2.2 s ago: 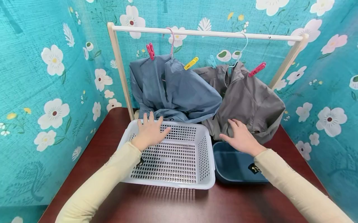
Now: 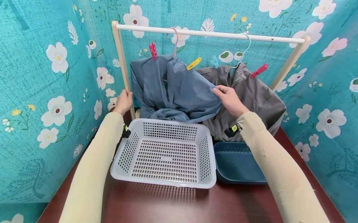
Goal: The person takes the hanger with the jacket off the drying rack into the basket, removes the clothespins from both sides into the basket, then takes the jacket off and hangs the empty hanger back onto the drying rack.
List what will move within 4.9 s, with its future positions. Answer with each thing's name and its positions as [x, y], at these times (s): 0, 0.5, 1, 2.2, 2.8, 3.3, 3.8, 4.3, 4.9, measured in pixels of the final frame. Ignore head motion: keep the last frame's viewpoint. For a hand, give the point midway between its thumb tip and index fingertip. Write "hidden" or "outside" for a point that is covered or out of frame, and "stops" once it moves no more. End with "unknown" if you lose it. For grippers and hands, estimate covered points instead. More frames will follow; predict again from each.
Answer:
blue jacket: [175, 90] [176, 91] [181, 92] [194, 87] [193, 86] [194, 87] [195, 97] [196, 105] [199, 111]
pink hanger: [175, 55] [176, 55] [181, 57] [196, 49] [196, 46] [198, 48] [199, 63] [194, 78] [194, 89]
yellow clothespin: [194, 64] [195, 64] [202, 63] [219, 55] [220, 53] [223, 56] [224, 70] [220, 82] [219, 91]
red clothespin: [153, 51] [155, 51] [159, 53] [171, 47] [170, 45] [171, 46] [170, 62] [167, 79] [167, 92]
left hand: [133, 94] [133, 94] [133, 94] [133, 93] [133, 93] [133, 93] [133, 94] [127, 91] [165, 99]
right hand: [215, 90] [217, 92] [220, 87] [239, 82] [240, 79] [242, 81] [244, 94] [242, 104] [242, 109]

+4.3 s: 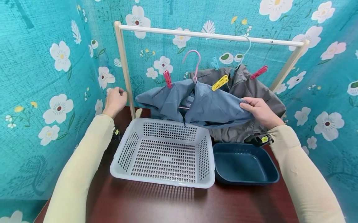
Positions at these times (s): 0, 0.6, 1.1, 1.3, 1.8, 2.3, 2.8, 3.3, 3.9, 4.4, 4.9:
blue jacket: [196, 105] [199, 111] [201, 114] [202, 114] [202, 115] [203, 116] [204, 116] [202, 114] stops
pink hanger: [195, 79] [194, 89] [197, 94] [196, 95] [197, 96] [198, 97] [199, 97] [195, 93] stops
yellow clothespin: [220, 83] [219, 92] [222, 97] [221, 97] [222, 98] [222, 99] [223, 100] [231, 105] [232, 129] [226, 149] [226, 158]
red clothespin: [168, 79] [168, 92] [169, 97] [170, 97] [170, 98] [171, 99] [172, 99] [169, 97] stops
left hand: [128, 91] [165, 99] [169, 106] [169, 106] [169, 108] [170, 109] [171, 108] [168, 106] stops
right hand: [242, 105] [241, 110] [242, 113] [240, 112] [233, 98] [228, 93] [230, 95] [238, 99] [235, 123] [227, 143] [227, 152]

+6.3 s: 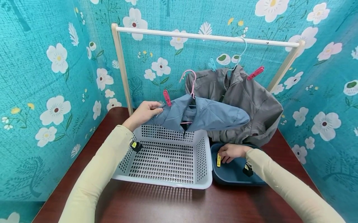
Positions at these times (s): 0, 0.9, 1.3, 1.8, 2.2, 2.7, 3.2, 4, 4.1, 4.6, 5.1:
blue jacket: [199, 114] [200, 114] [200, 115] [200, 115] [190, 118] [193, 121] [191, 122] [191, 122] [191, 122] [191, 121] [197, 121]
pink hanger: [193, 94] [194, 94] [194, 95] [195, 97] [196, 99] [199, 90] [201, 93] [202, 94] [202, 94] [200, 92] [197, 93]
red clothespin: [167, 98] [168, 99] [169, 99] [170, 101] [171, 102] [173, 103] [174, 104] [175, 104] [175, 104] [174, 103] [189, 111]
left hand: [166, 108] [167, 109] [168, 109] [169, 111] [170, 112] [171, 113] [172, 114] [173, 114] [173, 114] [172, 113] [170, 113]
right hand: [222, 156] [224, 152] [223, 146] [210, 133] [197, 115] [184, 102] [175, 97] [175, 100] [176, 100] [177, 96] [191, 103]

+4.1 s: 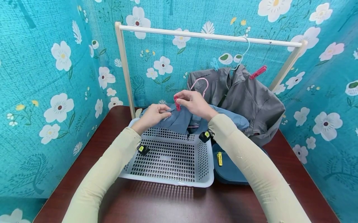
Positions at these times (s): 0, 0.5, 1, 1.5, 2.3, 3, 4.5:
blue jacket: [193, 121] [193, 120] [199, 120] [200, 115] stops
pink hanger: [204, 93] [203, 91] [199, 92] [196, 96] [194, 92] stops
red clothespin: [177, 103] [177, 102] [191, 110] [211, 127] [228, 147] [234, 155] [230, 160]
left hand: [175, 113] [174, 112] [172, 112] [170, 110] [168, 107] stops
right hand: [178, 98] [180, 95] [194, 102] [212, 120] [229, 142] [235, 151] [234, 158]

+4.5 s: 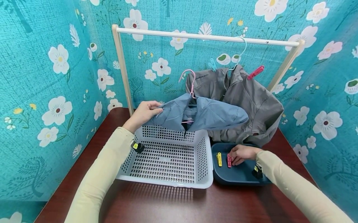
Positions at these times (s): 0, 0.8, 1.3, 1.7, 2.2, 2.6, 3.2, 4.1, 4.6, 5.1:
blue jacket: [199, 113] [199, 113] [199, 114] [199, 115] [198, 114] [196, 114] [195, 116] [195, 116] [193, 115] [189, 116]
pink hanger: [192, 93] [192, 93] [192, 94] [193, 95] [192, 94] [190, 95] [186, 97] [185, 97] [180, 96] [176, 98]
left hand: [166, 109] [166, 109] [166, 110] [167, 109] [165, 109] [164, 108] [171, 107] [170, 105] [166, 105] [171, 102]
right hand: [233, 158] [233, 147] [230, 128] [230, 110] [223, 107] [225, 109] [226, 111] [224, 110] [226, 114] [224, 114]

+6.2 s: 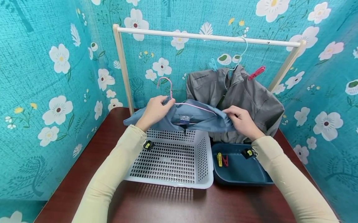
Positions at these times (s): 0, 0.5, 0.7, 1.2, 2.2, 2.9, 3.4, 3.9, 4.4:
right hand: [227, 111] [222, 119] [225, 117] [229, 115] [226, 115] [227, 115] [224, 116] [232, 119] [232, 119]

